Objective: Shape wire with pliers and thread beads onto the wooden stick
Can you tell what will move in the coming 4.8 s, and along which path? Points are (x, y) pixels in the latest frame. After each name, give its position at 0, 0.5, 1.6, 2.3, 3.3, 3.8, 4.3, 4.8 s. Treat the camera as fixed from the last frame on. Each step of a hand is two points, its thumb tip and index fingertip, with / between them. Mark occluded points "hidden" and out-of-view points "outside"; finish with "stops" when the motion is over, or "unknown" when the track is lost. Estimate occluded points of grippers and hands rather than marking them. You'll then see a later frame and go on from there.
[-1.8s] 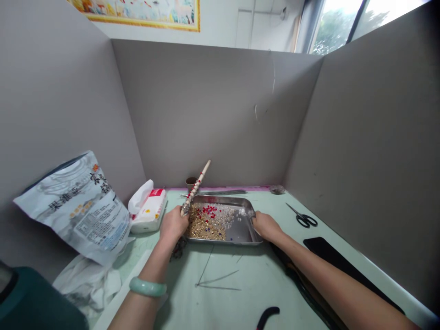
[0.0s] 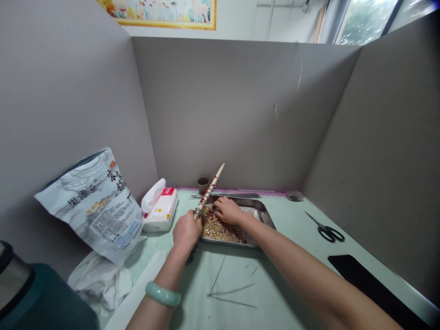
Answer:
right hand: (215, 213)/(215, 210) (221, 212)/(218, 210) (212, 211)/(211, 208) (229, 217)/(227, 215) (229, 225)/(226, 224) (244, 228)/(238, 226) (249, 226)/(249, 229) (233, 215)/(230, 214)

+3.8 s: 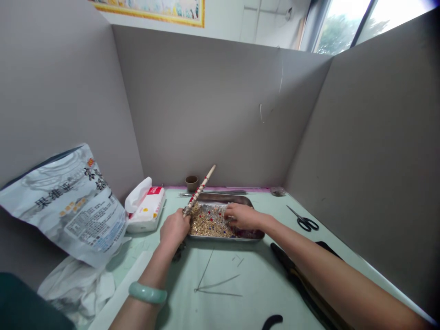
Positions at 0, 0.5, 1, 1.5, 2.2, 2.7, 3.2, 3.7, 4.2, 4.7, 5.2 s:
right hand: (231, 223)/(225, 221) (236, 221)/(235, 223) (221, 211)/(218, 210) (226, 233)/(220, 239) (211, 211)/(198, 208) (203, 223)/(193, 218) (197, 231)/(193, 214) (196, 229)/(196, 209) (201, 224)/(204, 206) (198, 228)/(200, 208) (202, 223)/(208, 205)

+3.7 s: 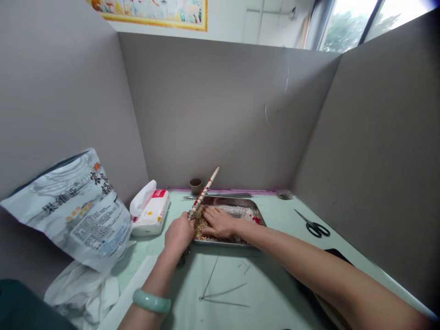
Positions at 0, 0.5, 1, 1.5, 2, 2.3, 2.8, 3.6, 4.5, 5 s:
right hand: (201, 233)/(201, 212) (206, 228)/(209, 209) (203, 232)/(205, 212) (207, 227)/(212, 208) (207, 222)/(218, 208) (210, 221)/(218, 208) (197, 228)/(203, 209) (202, 229)/(205, 210) unknown

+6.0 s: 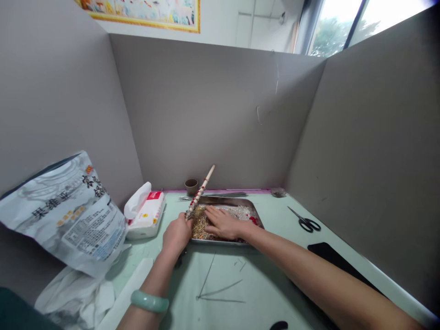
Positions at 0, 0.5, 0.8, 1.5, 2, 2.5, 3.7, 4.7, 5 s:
wooden stick with beaded rings: (192, 205) (192, 205) (193, 205) (192, 205) (193, 205) (192, 205) (203, 215) (195, 214) (195, 214)
left hand: (189, 220)/(186, 221) (189, 219)/(186, 221) (189, 219)/(187, 221) (189, 220)/(186, 220) (189, 219)/(187, 220) (189, 219)/(187, 220) (192, 218)/(192, 211) (210, 247)/(212, 248) (202, 248)/(205, 251)
right hand: (205, 230)/(205, 212) (222, 226)/(228, 209) (203, 233)/(210, 212) (196, 231)/(199, 212) (205, 226)/(210, 207) (219, 226)/(225, 209) (263, 217)/(257, 210) (231, 231)/(227, 227) (234, 227)/(229, 227)

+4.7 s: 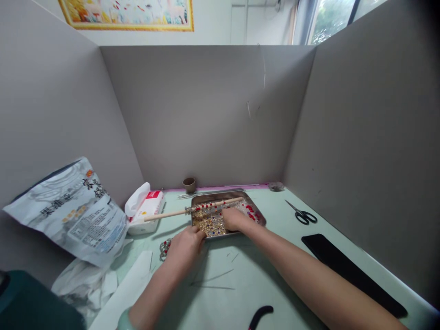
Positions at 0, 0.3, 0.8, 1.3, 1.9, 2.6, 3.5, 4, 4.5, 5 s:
left hand: (202, 239)/(205, 241) (195, 241)/(199, 244) (201, 269)/(205, 275) (195, 272)/(198, 271) (196, 276)/(198, 277) stops
right hand: (226, 225)/(222, 222) (228, 221)/(224, 221) (227, 221)/(223, 223) (217, 230)/(212, 230) (232, 226)/(229, 227) (232, 232)/(230, 232) (238, 221)/(237, 222) (231, 220)/(228, 219) (213, 228)/(209, 229) (205, 232)/(202, 232)

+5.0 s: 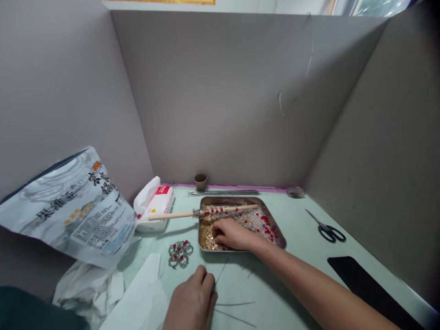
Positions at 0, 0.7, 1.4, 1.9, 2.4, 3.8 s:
right hand: (218, 240)/(215, 239) (224, 231)/(217, 235) (221, 239)/(217, 242) (227, 231)/(222, 233) (223, 245)/(218, 244) (232, 231)/(225, 229)

